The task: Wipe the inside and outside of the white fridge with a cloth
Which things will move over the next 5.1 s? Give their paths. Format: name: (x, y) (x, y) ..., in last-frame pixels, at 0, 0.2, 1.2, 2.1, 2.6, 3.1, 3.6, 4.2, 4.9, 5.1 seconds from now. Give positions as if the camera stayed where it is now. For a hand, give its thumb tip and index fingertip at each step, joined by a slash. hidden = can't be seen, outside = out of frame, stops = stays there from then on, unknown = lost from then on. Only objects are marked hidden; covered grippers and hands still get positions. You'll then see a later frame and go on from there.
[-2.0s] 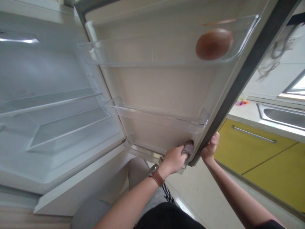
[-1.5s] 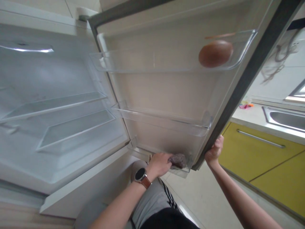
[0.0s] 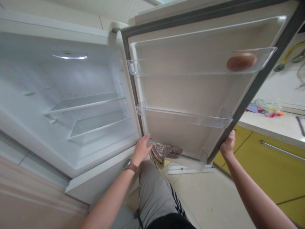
brown patterned cloth: (164, 151) (164, 151) (173, 157) (174, 157) (155, 151) (156, 152) (178, 154) stops
left hand: (152, 144)/(154, 140) (147, 148)/(148, 146) (147, 148)/(148, 148) (153, 149)/(152, 151) (147, 150)/(152, 148) (149, 150)/(152, 149) (153, 149)/(153, 150) stops
right hand: (230, 132)/(225, 133) (237, 134)/(239, 131) (178, 159)/(175, 152) (177, 162)/(178, 156) (154, 155)/(155, 150) (158, 156)/(159, 149) (182, 159)/(183, 154) stops

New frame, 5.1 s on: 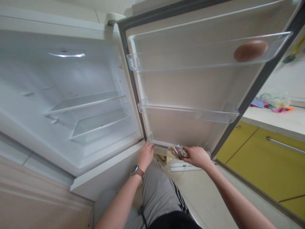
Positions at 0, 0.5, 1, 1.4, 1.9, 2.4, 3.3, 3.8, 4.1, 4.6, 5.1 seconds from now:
brown patterned cloth: (179, 153) (179, 153) (179, 152) (179, 152) (179, 153) (179, 153) (153, 147) (157, 150) (182, 154) (190, 162) (180, 155)
left hand: (154, 147)/(155, 147) (154, 147)/(155, 148) (154, 147)/(155, 148) (154, 147)/(155, 148) (154, 148)/(155, 148) (154, 148)/(155, 148) (148, 150)/(150, 143) (146, 150)/(149, 144) (147, 150)/(150, 144) (146, 150)/(149, 146) (145, 151)/(150, 146)
right hand: (184, 157)/(185, 153) (184, 157)/(186, 154) (184, 157)/(185, 154) (184, 157)/(186, 154) (184, 157)/(186, 154) (183, 157)/(185, 154) (154, 151)/(157, 148) (160, 155)/(161, 149) (186, 160)/(187, 155) (201, 169)/(188, 166) (185, 162)/(177, 158)

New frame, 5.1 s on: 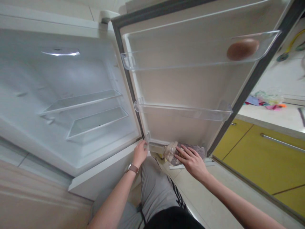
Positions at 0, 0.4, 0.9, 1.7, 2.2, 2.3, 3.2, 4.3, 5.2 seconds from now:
brown patterned cloth: (177, 153) (159, 145) (190, 150) (201, 171) (207, 184) (200, 184) (191, 164) (191, 160) (153, 154)
right hand: (182, 159)/(175, 155) (154, 153)/(151, 149) (196, 158)/(188, 155) unknown

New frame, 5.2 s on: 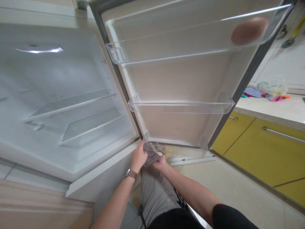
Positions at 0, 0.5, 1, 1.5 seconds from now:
brown patterned cloth: (152, 154) (186, 159) (182, 159) (170, 161)
right hand: (158, 150)/(153, 146) (195, 155)/(190, 150) (191, 155)/(187, 150) (178, 157)/(175, 154)

